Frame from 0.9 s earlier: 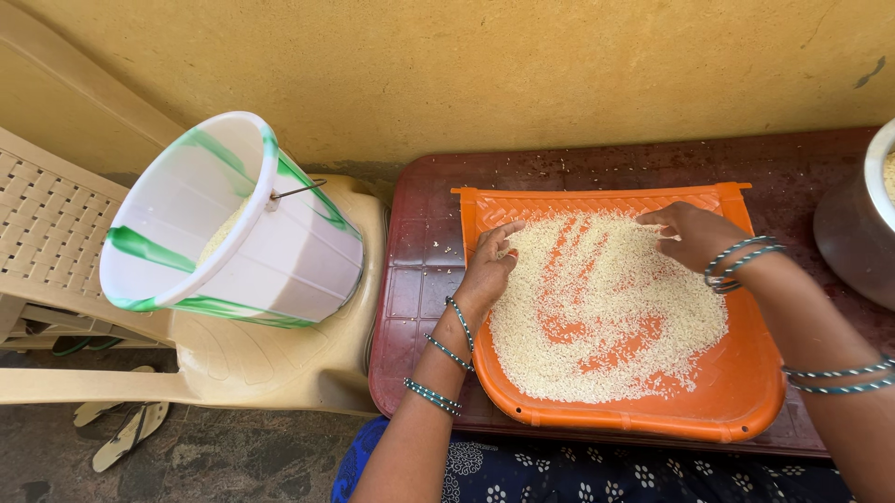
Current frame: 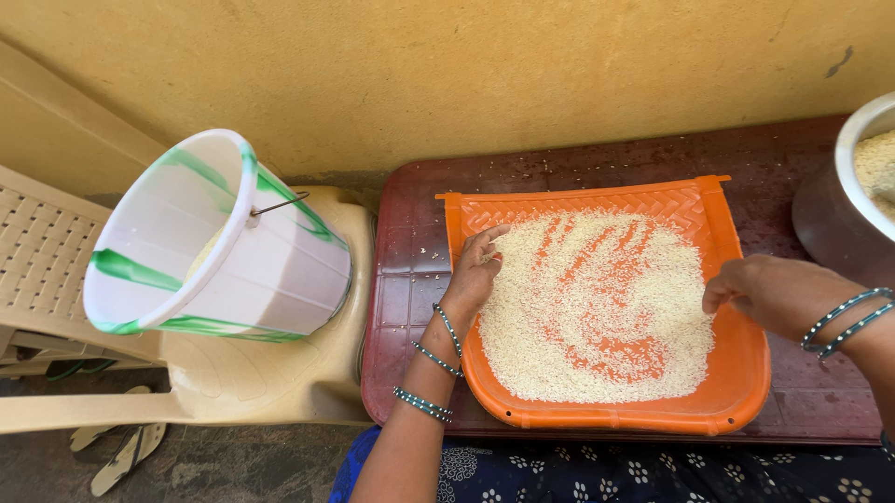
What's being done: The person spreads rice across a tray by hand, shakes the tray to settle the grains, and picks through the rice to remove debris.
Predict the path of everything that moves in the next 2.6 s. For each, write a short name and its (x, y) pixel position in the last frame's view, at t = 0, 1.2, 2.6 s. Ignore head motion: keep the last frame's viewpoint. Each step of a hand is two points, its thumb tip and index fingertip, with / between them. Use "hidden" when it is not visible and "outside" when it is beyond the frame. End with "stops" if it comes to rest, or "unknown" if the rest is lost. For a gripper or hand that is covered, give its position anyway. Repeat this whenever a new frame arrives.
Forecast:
orange plastic winnowing tray with rice: (603, 305) (603, 305) (678, 287)
left hand: (501, 260)/(510, 229) (500, 259)/(509, 228) (534, 281)/(534, 263)
right hand: (730, 309)/(716, 314) (660, 288)/(644, 252) (805, 326)/(802, 282)

